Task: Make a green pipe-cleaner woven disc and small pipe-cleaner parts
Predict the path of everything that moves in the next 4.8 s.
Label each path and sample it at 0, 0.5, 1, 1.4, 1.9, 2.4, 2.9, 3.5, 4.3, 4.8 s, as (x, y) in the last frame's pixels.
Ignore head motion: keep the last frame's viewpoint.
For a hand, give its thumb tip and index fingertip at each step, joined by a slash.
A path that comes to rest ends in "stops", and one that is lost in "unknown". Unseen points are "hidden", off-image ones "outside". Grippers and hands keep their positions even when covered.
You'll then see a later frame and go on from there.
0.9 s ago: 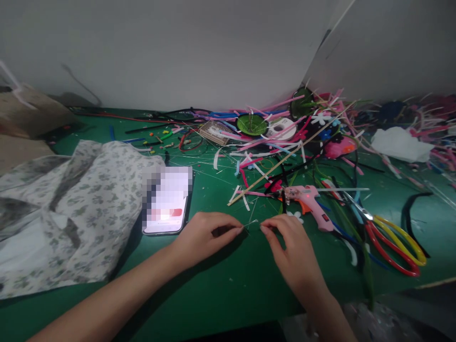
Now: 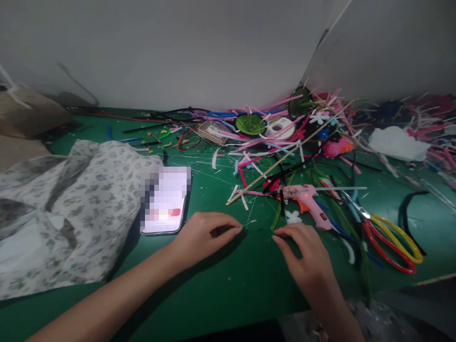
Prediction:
right hand: (277, 237)/(276, 236) (274, 243)/(270, 246) (292, 254)/(285, 251) (297, 252)/(288, 251) (256, 239)/(254, 246) (255, 238)/(253, 243) (254, 236)/(250, 241) (264, 228)/(258, 228) stops

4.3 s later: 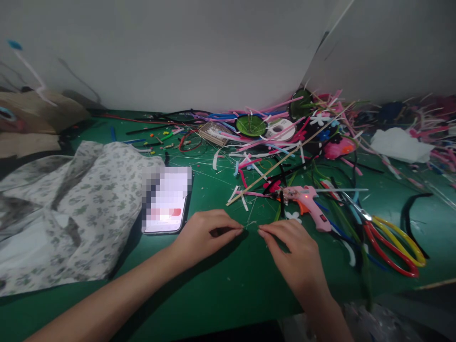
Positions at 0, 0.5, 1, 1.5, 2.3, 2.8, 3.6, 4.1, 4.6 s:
right hand: (265, 231)/(259, 231) (266, 231)/(259, 229) (268, 231)/(260, 229) (268, 229)/(261, 229) (268, 229)/(260, 228) (260, 239)/(260, 243) (255, 236)/(249, 241) stops

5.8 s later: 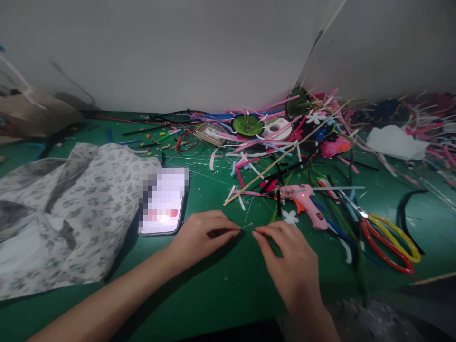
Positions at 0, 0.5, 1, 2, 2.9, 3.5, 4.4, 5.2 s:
right hand: (260, 231)/(257, 233) (270, 229)/(261, 232) (267, 228)/(260, 230) (282, 252)/(274, 247) (270, 230)/(265, 230) (269, 244)/(264, 244) (266, 231)/(261, 233) (265, 232)/(261, 235)

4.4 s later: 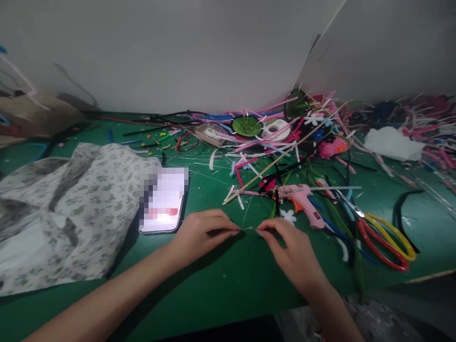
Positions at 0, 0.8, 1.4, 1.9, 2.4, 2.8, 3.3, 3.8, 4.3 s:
right hand: (264, 230)/(259, 232) (263, 230)/(259, 233) (264, 231)/(260, 231) (257, 240)/(255, 244) (257, 240)/(261, 244) (252, 240)/(255, 246) (247, 238)/(246, 248) (247, 239)/(246, 247) (260, 240)/(257, 236)

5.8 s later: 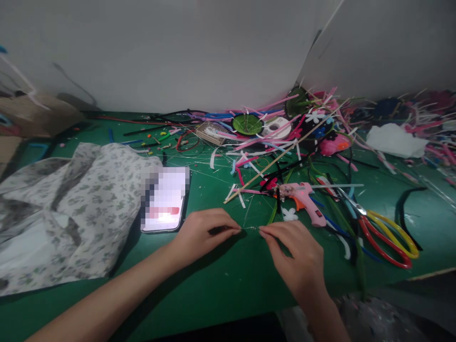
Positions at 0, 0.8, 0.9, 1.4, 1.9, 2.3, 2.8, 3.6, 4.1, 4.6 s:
right hand: (268, 231)/(261, 232) (269, 237)/(265, 233) (268, 241)/(265, 238) (259, 242)/(257, 239) (265, 242)/(257, 238) (275, 243)/(275, 235) (279, 241)/(270, 232) (259, 208)/(261, 211) (267, 219)/(261, 223) (268, 214)/(263, 215)

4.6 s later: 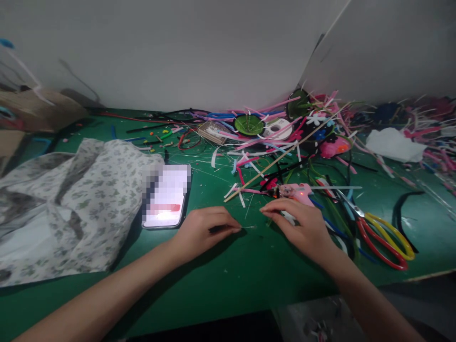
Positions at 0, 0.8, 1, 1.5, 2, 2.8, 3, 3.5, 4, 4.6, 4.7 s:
right hand: (268, 213)/(262, 213) (273, 225)/(259, 226) (276, 212)/(268, 210) (276, 205)/(274, 210) (273, 201)/(271, 205) (273, 203)/(272, 206) (272, 201)/(270, 202) (274, 203)/(274, 206) (271, 200)/(273, 203) (270, 199)/(274, 207) (271, 200)/(275, 208)

